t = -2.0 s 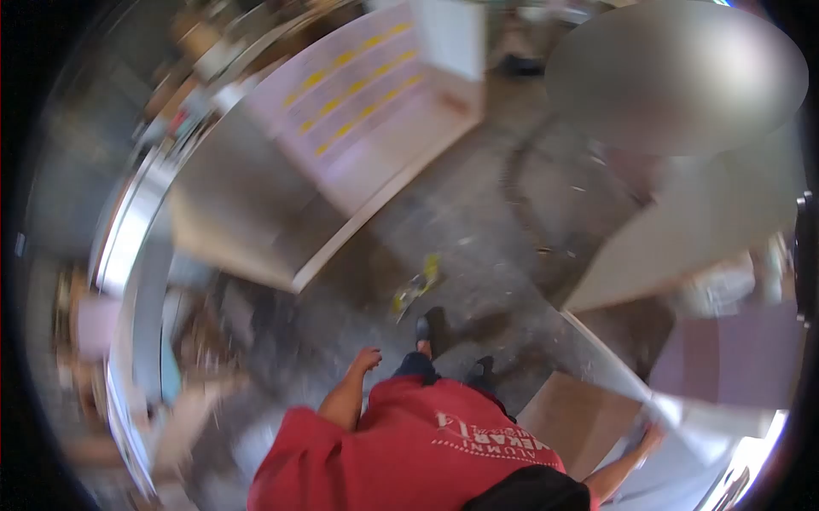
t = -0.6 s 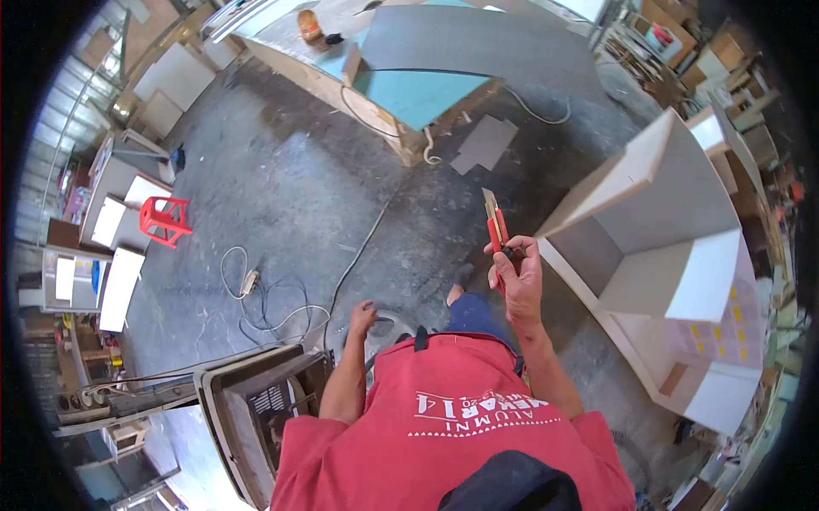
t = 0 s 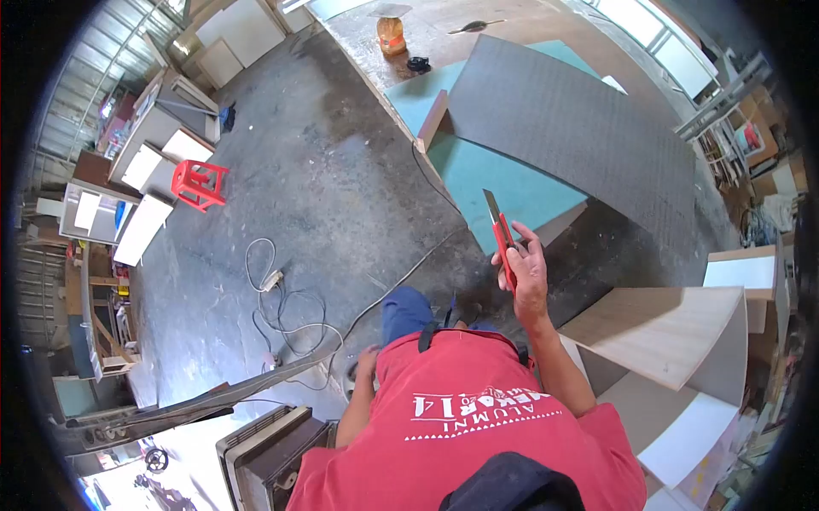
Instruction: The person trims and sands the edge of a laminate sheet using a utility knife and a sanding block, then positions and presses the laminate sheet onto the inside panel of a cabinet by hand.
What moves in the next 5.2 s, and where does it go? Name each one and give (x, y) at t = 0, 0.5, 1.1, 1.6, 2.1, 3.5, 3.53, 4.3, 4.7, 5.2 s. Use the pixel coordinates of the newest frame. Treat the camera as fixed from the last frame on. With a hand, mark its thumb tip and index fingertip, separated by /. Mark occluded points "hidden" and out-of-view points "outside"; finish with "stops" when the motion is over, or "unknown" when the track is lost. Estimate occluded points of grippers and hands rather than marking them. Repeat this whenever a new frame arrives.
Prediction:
red utility knife: (502, 234) (481, 163) (437, 102) (439, 115) (448, 124) stops
wooden sanding block with maroon sandpaper: (433, 120) (433, 120) (431, 115) (442, 126) (449, 135) stops
left hand: (379, 350)/(379, 344) (363, 174)/(365, 168) (413, 118)/(421, 107) (420, 122)/(428, 106) (419, 124)/(431, 107) (411, 132)/(426, 120) (411, 132)/(426, 119) (411, 134)/(428, 120) (410, 133)/(428, 119) (421, 121)/(428, 110)
right hand: (509, 251)/(508, 234) (485, 158)/(477, 162) (428, 98)/(443, 101) (429, 118)/(449, 109) (440, 128)/(453, 119) (435, 126)/(444, 120) stops

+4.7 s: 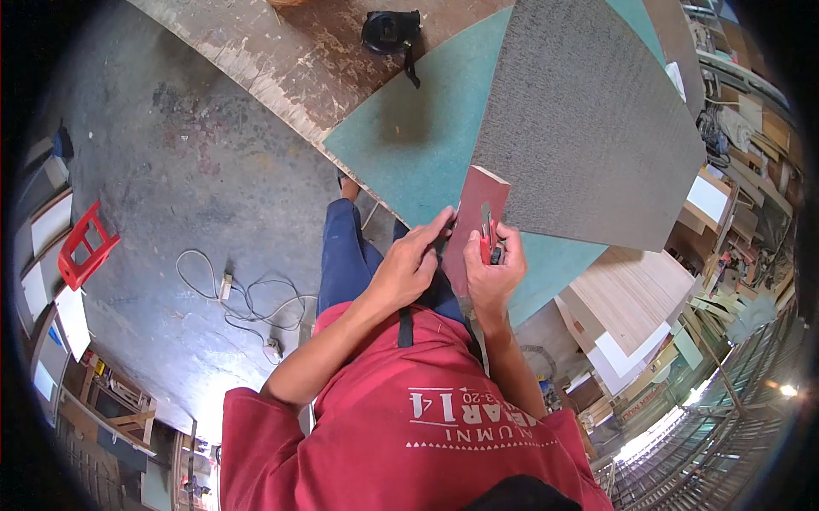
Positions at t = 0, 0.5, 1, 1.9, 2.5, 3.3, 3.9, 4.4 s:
red utility knife: (488, 238) (487, 237) (486, 231) (498, 215) (491, 219) (478, 266) (492, 218) (493, 222)
left hand: (425, 254)/(448, 206) (447, 236)/(447, 187) (485, 223)/(470, 173) (490, 224)/(480, 180) (488, 225)/(477, 179) (489, 226)/(479, 182) (489, 228)/(483, 185) (498, 227)/(493, 191)
right hand: (472, 237)/(490, 225) (473, 236)/(490, 226) (478, 241)/(498, 226) (493, 243)/(509, 218) (490, 242)/(493, 244) (479, 288)/(483, 288) (490, 241)/(491, 241) (492, 245)/(494, 242)

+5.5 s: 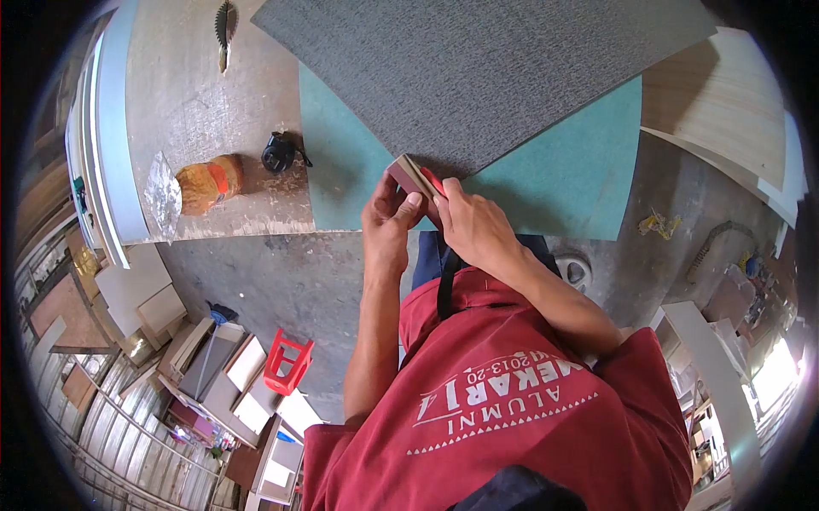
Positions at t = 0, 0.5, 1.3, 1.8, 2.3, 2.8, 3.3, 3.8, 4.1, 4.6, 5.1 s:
red utility knife: (431, 181) (432, 180) (468, 226) (431, 179) (428, 177) (466, 228) (512, 202) (516, 149) (524, 130) (537, 165) (543, 168)
wooden sanding block with maroon sandpaper: (416, 190) (417, 190) (433, 205) (421, 192) (422, 193) (432, 206) (394, 211) (347, 203) stops
grey textured laminate sheet: (484, 41) (484, 41) (484, 41) (484, 41) (484, 41) (484, 41) (484, 41) (484, 41) (484, 41) (546, 49) (557, 40)
left hand: (419, 193)/(408, 166) (419, 193)/(407, 167) (417, 193)/(405, 165) (418, 195)/(407, 166) (420, 195)/(407, 165) (416, 195)/(405, 165) (361, 217)/(343, 184) (312, 213)/(293, 195) (391, 209)/(381, 191) (457, 211)/(455, 216) (451, 208)/(450, 207)
right hand: (440, 200)/(454, 196) (441, 198)/(454, 194) (480, 245)/(490, 236) (442, 199)/(455, 194) (441, 195)/(452, 189) (475, 244)/(486, 235) (498, 223)/(518, 215) (492, 172)/(504, 167) (500, 163)/(513, 150) (530, 195)/(535, 182) (536, 197)/(538, 185)

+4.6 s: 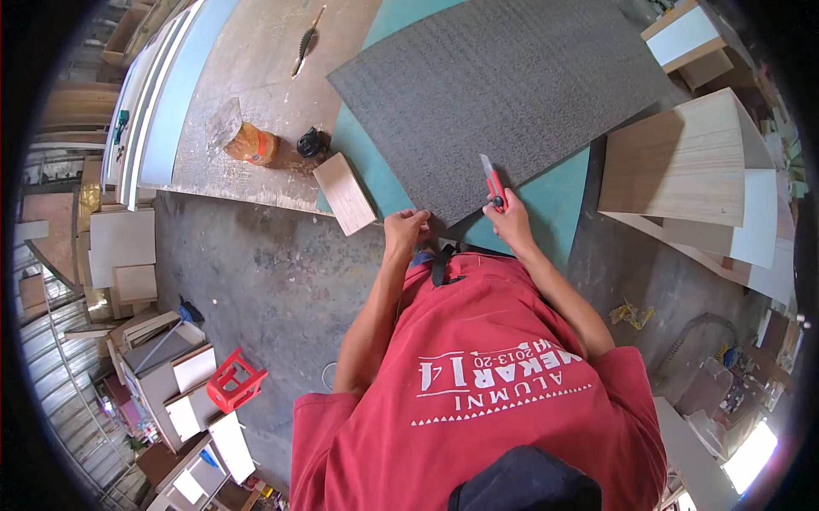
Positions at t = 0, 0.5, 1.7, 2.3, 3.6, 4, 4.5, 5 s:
red utility knife: (494, 184) (498, 188) (449, 246) (470, 242) (446, 252) (426, 254) (425, 261) (425, 263)
wooden sanding block with maroon sandpaper: (344, 193) (344, 193) (344, 193) (344, 193) (391, 216) (419, 211) (419, 220) (420, 222)
grey textured laminate sheet: (499, 92) (518, 95) (482, 117) stops
left hand: (427, 210)/(426, 216) (424, 209)/(424, 212) (378, 184)/(386, 174) (405, 214)/(430, 191) (357, 222)/(387, 198) (399, 215)/(416, 183) (439, 205)/(456, 192) (441, 207)/(456, 194)
right hand: (486, 206)/(492, 199) (490, 209)/(494, 202) (438, 249)/(440, 254) (455, 241)/(460, 248) (416, 244)/(430, 241) (401, 248)/(420, 244) (405, 256)/(422, 251) (406, 256)/(423, 251)

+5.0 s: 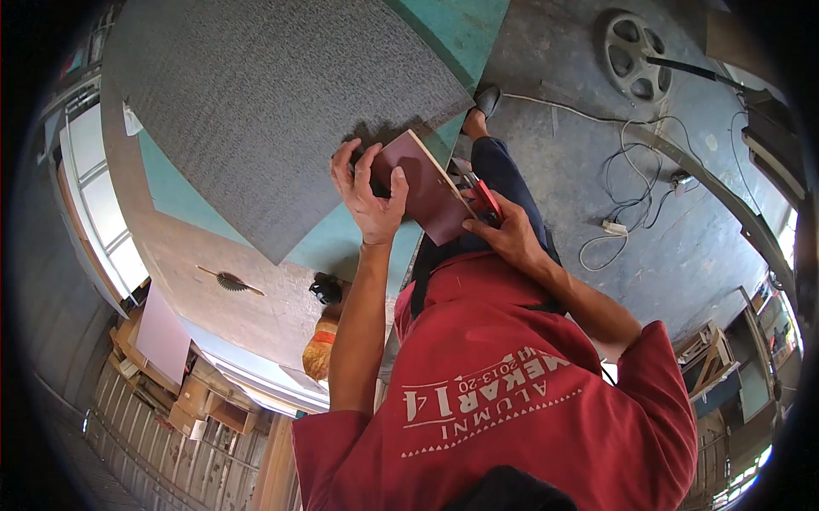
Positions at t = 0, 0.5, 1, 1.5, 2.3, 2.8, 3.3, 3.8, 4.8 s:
red utility knife: (482, 195) (484, 197) (483, 196) (483, 194) (482, 189) (440, 165) (439, 165) (454, 170) (443, 164)
left hand: (398, 168)/(379, 145) (399, 168)/(380, 145) (401, 167)/(381, 143) (400, 167)/(401, 140) (400, 167)/(403, 140) unknown
right hand: (467, 225)/(465, 195) (469, 225)/(466, 194) (468, 226)/(466, 193) (468, 225)/(467, 194) (472, 213)/(475, 183) (443, 194)/(456, 172) (444, 194)/(458, 178) (456, 199)/(472, 189) (447, 196)/(465, 185)

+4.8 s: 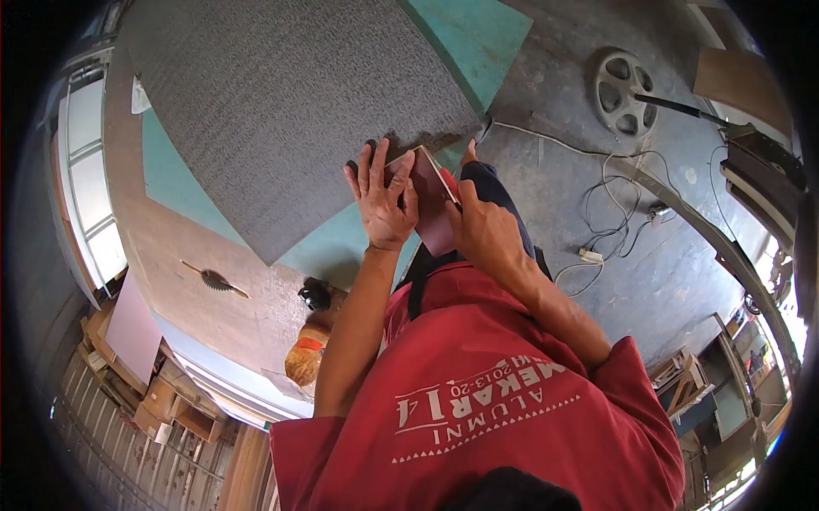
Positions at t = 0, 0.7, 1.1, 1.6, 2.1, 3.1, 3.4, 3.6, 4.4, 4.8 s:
red utility knife: (449, 180) (446, 188) (449, 210) (454, 241) (502, 130) (482, 102) (471, 107) (458, 100) (605, 78) (584, 100)
wooden sanding block with maroon sandpaper: (430, 199) (430, 202) (439, 198) (373, 238) (263, 278) (267, 296) stops
grey textured laminate sheet: (292, 102) (292, 102) (292, 102) (292, 102) (259, 88) (277, 75) (274, 81) (273, 85) (282, 92) (274, 82)
left hand: (408, 180)/(415, 154) (407, 183)/(410, 156) (405, 189)/(406, 163) (310, 262)/(289, 253) (260, 314)/(254, 319) (416, 158)/(428, 157) (418, 156)/(430, 152) (408, 161)/(420, 162) (410, 167)/(427, 155) (415, 159)/(430, 152)
right hand: (451, 209)/(467, 201) (446, 211)/(463, 201) (456, 213)/(475, 201) (453, 253)/(450, 242) (483, 150)/(502, 139) (469, 132)/(475, 135) (464, 147)/(468, 151) (457, 139)/(467, 142) (592, 95)/(601, 98) (579, 121)/(598, 122)

